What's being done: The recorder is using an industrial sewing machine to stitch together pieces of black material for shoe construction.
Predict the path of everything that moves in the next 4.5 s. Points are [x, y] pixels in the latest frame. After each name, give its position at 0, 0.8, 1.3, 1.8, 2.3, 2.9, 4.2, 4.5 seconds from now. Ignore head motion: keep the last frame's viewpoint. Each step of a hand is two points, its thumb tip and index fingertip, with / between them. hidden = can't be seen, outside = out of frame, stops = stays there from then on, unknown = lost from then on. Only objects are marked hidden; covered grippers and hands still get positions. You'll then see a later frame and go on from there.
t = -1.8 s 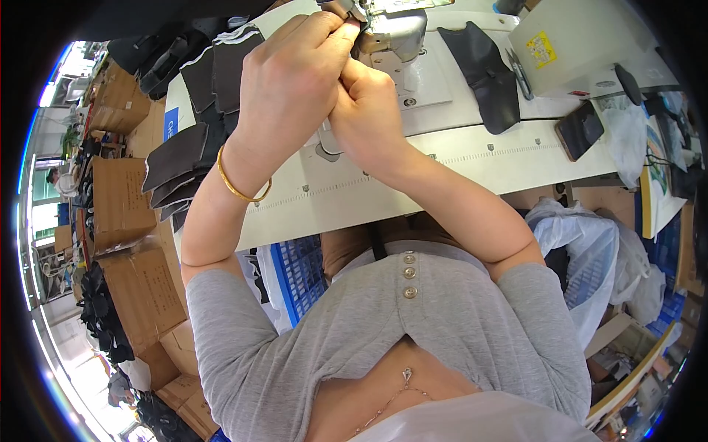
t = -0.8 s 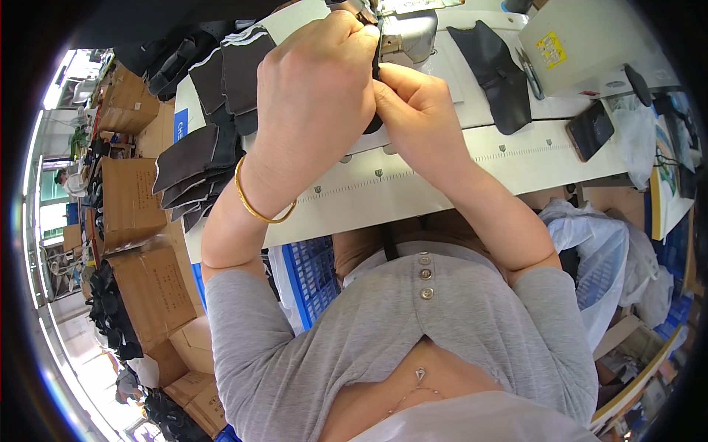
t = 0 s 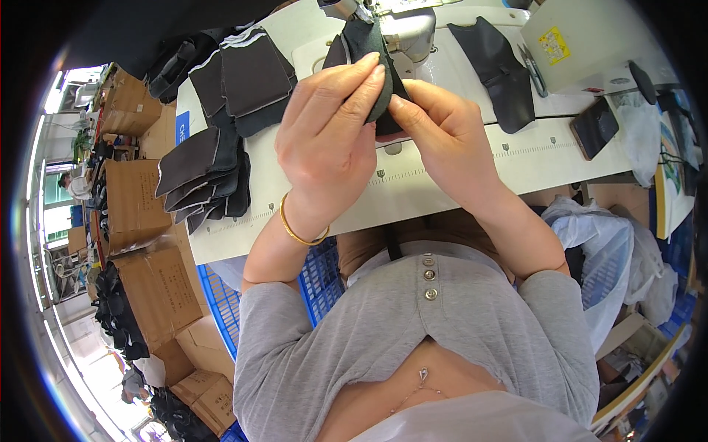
black leather shoe tongue with lining: [365, 50] [357, 55] [357, 55] [358, 44] [356, 34] [366, 37] [363, 38] [359, 33]
left hand: [365, 106]/[377, 70] [374, 111]/[386, 79] [376, 111]/[391, 78] [379, 100]/[390, 65] [361, 76]/[385, 49] [368, 85]/[380, 54] [363, 94]/[381, 57] [359, 86]/[377, 51]
right hand: [392, 97]/[375, 102] [402, 106]/[384, 107] [407, 104]/[385, 104] [407, 88]/[384, 90] [399, 75]/[380, 86] [397, 78]/[373, 88] [386, 92]/[377, 103] [378, 89]/[366, 93]

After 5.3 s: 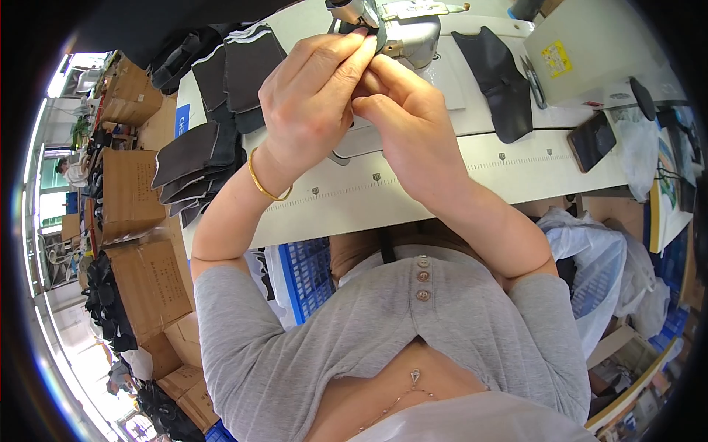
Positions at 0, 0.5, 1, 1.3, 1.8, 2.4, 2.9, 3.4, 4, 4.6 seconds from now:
black leather shoe tongue with lining: [350, 29] [370, 33] [337, 19] [355, 40] [323, 19] [315, 25] [258, 56] [255, 70] [270, 82] [281, 80]
left hand: [351, 74]/[371, 40] [346, 69]/[363, 32] [358, 65]/[371, 34] [329, 58]/[348, 29] [330, 74]/[357, 36] [323, 83]/[357, 36] [297, 87]/[323, 42] [321, 96]/[338, 50] [341, 106]/[357, 66] unknown
right hand: [355, 105]/[336, 68] [349, 100]/[329, 65] [363, 92]/[336, 69] [367, 86]/[350, 80] [322, 61]/[310, 76] [332, 67]/[318, 85] [332, 69]/[317, 84] [351, 72]/[351, 102] [367, 74]/[362, 108] [368, 97]/[365, 124]

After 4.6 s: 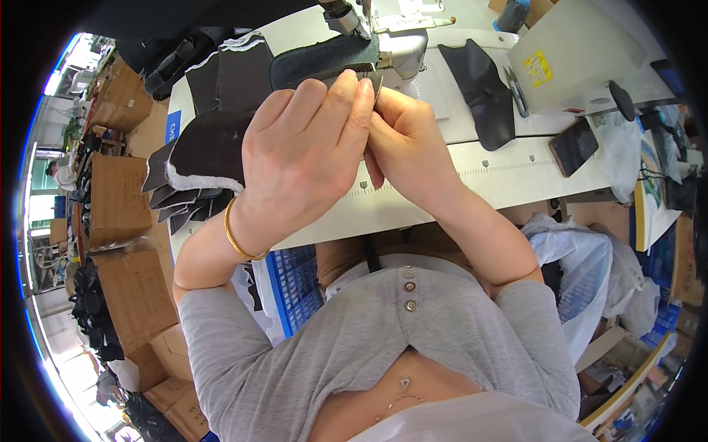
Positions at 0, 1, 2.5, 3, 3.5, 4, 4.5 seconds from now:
black leather shoe tongue with lining: [277, 88] [293, 79] [257, 113] [343, 170] [348, 186] [347, 194] [341, 194]
right hand: [357, 107]/[354, 133] [369, 105]/[361, 124] [371, 87]/[360, 95] [365, 147]/[369, 140] [361, 170]/[377, 171] [362, 185]/[382, 183] [362, 194]/[377, 184]

